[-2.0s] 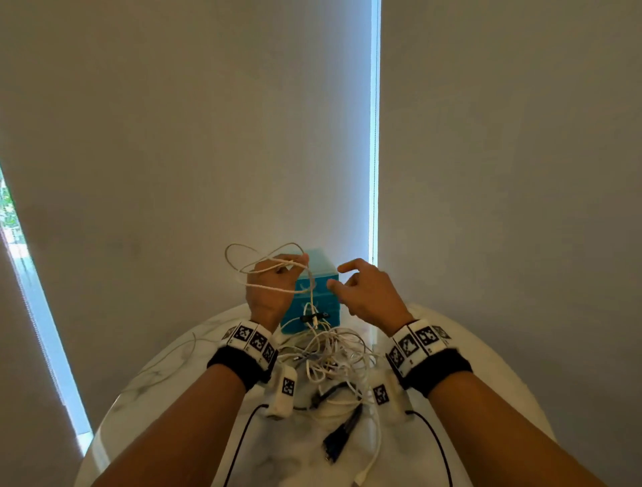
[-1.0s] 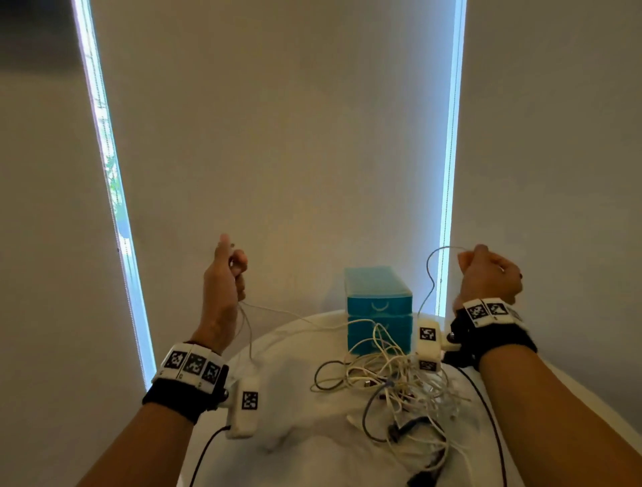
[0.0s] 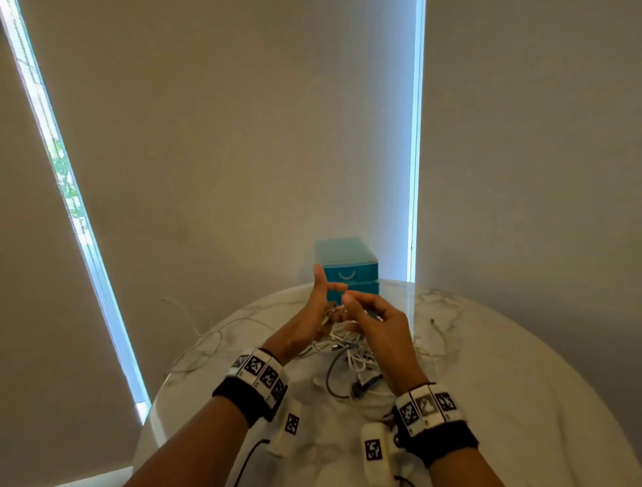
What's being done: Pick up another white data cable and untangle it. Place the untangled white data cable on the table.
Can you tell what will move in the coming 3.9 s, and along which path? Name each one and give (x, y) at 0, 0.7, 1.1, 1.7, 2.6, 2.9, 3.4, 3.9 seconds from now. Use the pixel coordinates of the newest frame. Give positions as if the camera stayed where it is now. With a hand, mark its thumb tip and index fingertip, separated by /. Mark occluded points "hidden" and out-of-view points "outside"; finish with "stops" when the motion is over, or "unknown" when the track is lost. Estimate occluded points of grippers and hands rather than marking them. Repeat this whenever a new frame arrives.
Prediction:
bunch of white data cables: (331, 313) (343, 314) (353, 307) (344, 309) (334, 308) (315, 285) (277, 278) (293, 263)
left hand: (317, 271)/(346, 295) (334, 263)/(357, 284) (352, 264)/(356, 269) (338, 266)/(367, 297) (323, 290)/(318, 317) (308, 270)/(306, 298) (188, 307)/(161, 340) (168, 298)/(171, 276)
right hand: (350, 299)/(349, 293) (344, 321)/(353, 308) (344, 329)/(350, 307) (350, 313)/(353, 302) (354, 291)/(351, 303) (322, 277)/(327, 290) (381, 237)/(369, 240) (335, 246)/(337, 259)

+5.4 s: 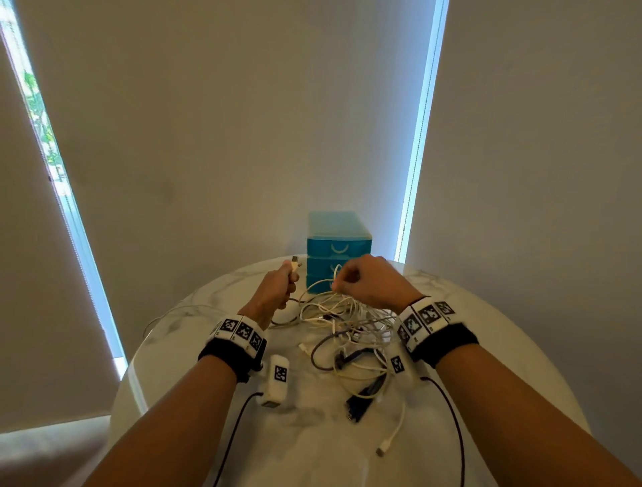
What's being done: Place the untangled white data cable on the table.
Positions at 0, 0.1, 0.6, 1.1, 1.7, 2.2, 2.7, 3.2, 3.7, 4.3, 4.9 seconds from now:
bunch of white data cables: (291, 276) (290, 273) (289, 269) (294, 262) (305, 228) (303, 242) (319, 263) (315, 241) (343, 266) (359, 266) (369, 272)
tangled pile of white cables: (349, 323) (349, 323) (349, 323) (343, 309) (358, 329) stops
left hand: (286, 261)/(295, 281) (284, 258)/(291, 277) (282, 256)/(294, 277) (298, 242)/(305, 267) (288, 207)/(320, 233) (305, 246)/(309, 249) (340, 259)/(343, 263) (300, 223)/(330, 233) (339, 252)/(358, 256) (361, 256)/(370, 255) (365, 266)/(370, 261)
right hand: (332, 286)/(337, 288) (310, 317)/(314, 317) (338, 304)/(337, 297) (354, 199)/(355, 191) (368, 227)/(364, 217) (358, 309)/(350, 305) (301, 229)/(300, 229) (357, 239)/(351, 225) (355, 268)/(354, 268) (362, 277)/(361, 267) (377, 271)/(374, 269)

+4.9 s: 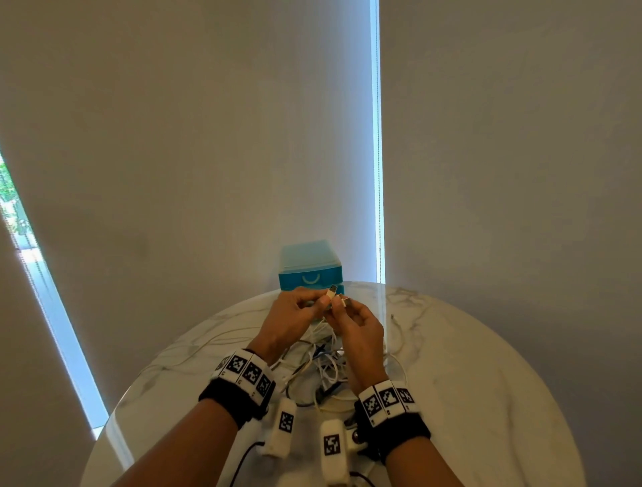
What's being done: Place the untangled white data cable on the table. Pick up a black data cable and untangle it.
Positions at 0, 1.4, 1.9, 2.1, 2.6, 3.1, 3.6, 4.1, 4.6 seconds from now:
bunch of white data cables: (333, 300) (312, 300) (261, 276) (268, 276) (260, 221) (271, 251) (300, 274) (290, 284) (285, 258)
left hand: (328, 296)/(333, 290) (259, 309)/(253, 330) (249, 265)/(242, 272) (262, 264)/(259, 264) (270, 248)/(265, 236) (306, 300)/(301, 307) (287, 275)/(288, 282) (260, 274)/(266, 257) (255, 251)/(259, 240)
right hand: (340, 299)/(339, 296) (406, 279)/(401, 281) (271, 302)/(284, 300) (244, 338)/(271, 330) (281, 224)/(279, 246) (277, 212)/(267, 213) (299, 286)/(314, 305) (310, 338)/(324, 336) (283, 283)/(291, 294)

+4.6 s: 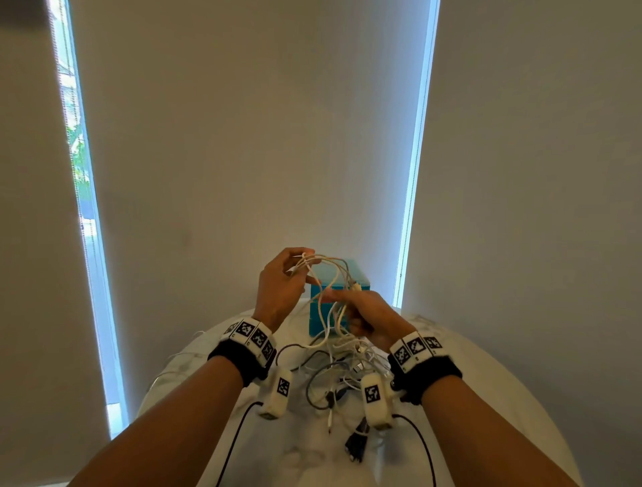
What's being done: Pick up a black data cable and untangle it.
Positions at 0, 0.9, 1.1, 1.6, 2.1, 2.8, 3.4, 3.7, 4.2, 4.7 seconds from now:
bunch of white data cables: (331, 271) (345, 261) (347, 268) (346, 282) (382, 280) (324, 264) (278, 285) (304, 280) (305, 307) (279, 256)
left hand: (307, 261)/(311, 252) (330, 294)/(332, 290) (320, 281)/(324, 278) (331, 265)/(346, 279) (235, 255)/(247, 253) (218, 234)/(232, 238) (273, 255)/(259, 241) (302, 289)/(286, 310) (262, 292)/(232, 324) (205, 255)/(202, 250)
right hand: (328, 293)/(329, 305) (363, 248)/(350, 247) (367, 260)/(356, 265) (353, 276)/(357, 292) (424, 289)/(415, 286) (353, 255)/(359, 271) (297, 248)/(305, 248) (338, 219)/(352, 236) (396, 283)/(394, 279) (379, 223)/(367, 245)

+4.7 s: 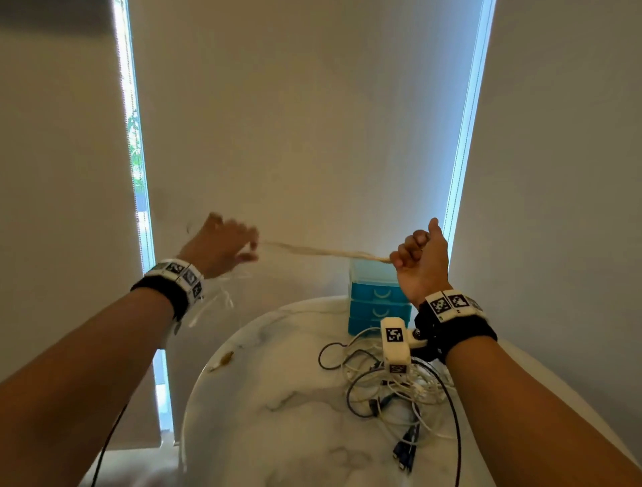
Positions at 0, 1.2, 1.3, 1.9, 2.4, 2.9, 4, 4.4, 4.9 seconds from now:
bunch of white data cables: (326, 253) (320, 319) (327, 316) (408, 341) (411, 343) (384, 324) (379, 341) (344, 307) (327, 311)
left hand: (253, 250)/(251, 245) (230, 314)/(226, 309) (271, 296)/(276, 291) (399, 318)/(392, 328) (409, 334)/(405, 350) (378, 318)/(379, 336) (380, 330)/(382, 357) (342, 302)/(349, 315) (342, 311)/(338, 323)
right hand: (432, 223)/(420, 245) (403, 244)/(408, 279) (411, 260)/(410, 292) (439, 314)/(424, 333) (434, 321)/(403, 327) (400, 328)/(404, 319) (389, 327)/(394, 320) (374, 309)/(375, 313) (372, 329)/(367, 326)

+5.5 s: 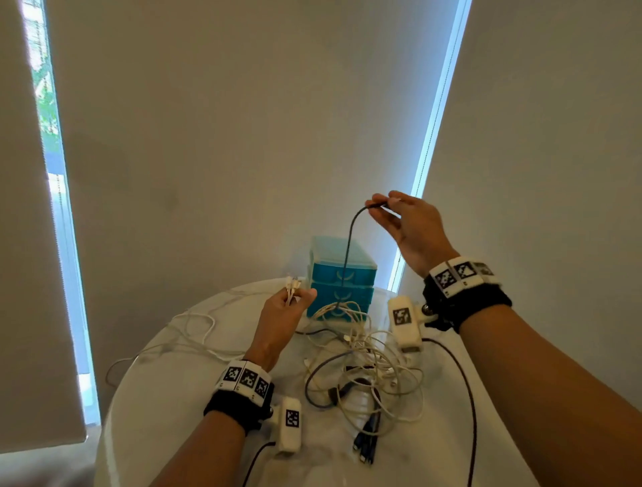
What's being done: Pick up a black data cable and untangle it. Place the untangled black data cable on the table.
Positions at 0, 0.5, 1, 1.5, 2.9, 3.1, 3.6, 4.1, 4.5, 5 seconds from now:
bunch of white data cables: (291, 294) (321, 313) (341, 325) (308, 292) (292, 309) (290, 307) (301, 303) (274, 295) (301, 303) (291, 296)
black data cable: (346, 271) (352, 327) (387, 332) (362, 306) (399, 292) (398, 290) (369, 280) (338, 345) (354, 303) (352, 330)
left hand: (312, 288)/(311, 300) (341, 316)/(342, 324) (358, 348)/(363, 331) (327, 288)/(334, 290) (315, 302)/(314, 321) (318, 305)/(312, 313) (333, 315)/(328, 303) (304, 288)/(307, 294) (332, 296)/(331, 301) (323, 288)/(318, 306)
right hand: (395, 198)/(392, 193) (382, 278)/(374, 275) (397, 286)/(396, 276) (351, 331)/(358, 295) (434, 292)/(426, 280) (432, 293)/(427, 285) (387, 249)/(395, 244) (320, 333)/(331, 334) (361, 261)/(355, 273) (337, 333)/(339, 344)

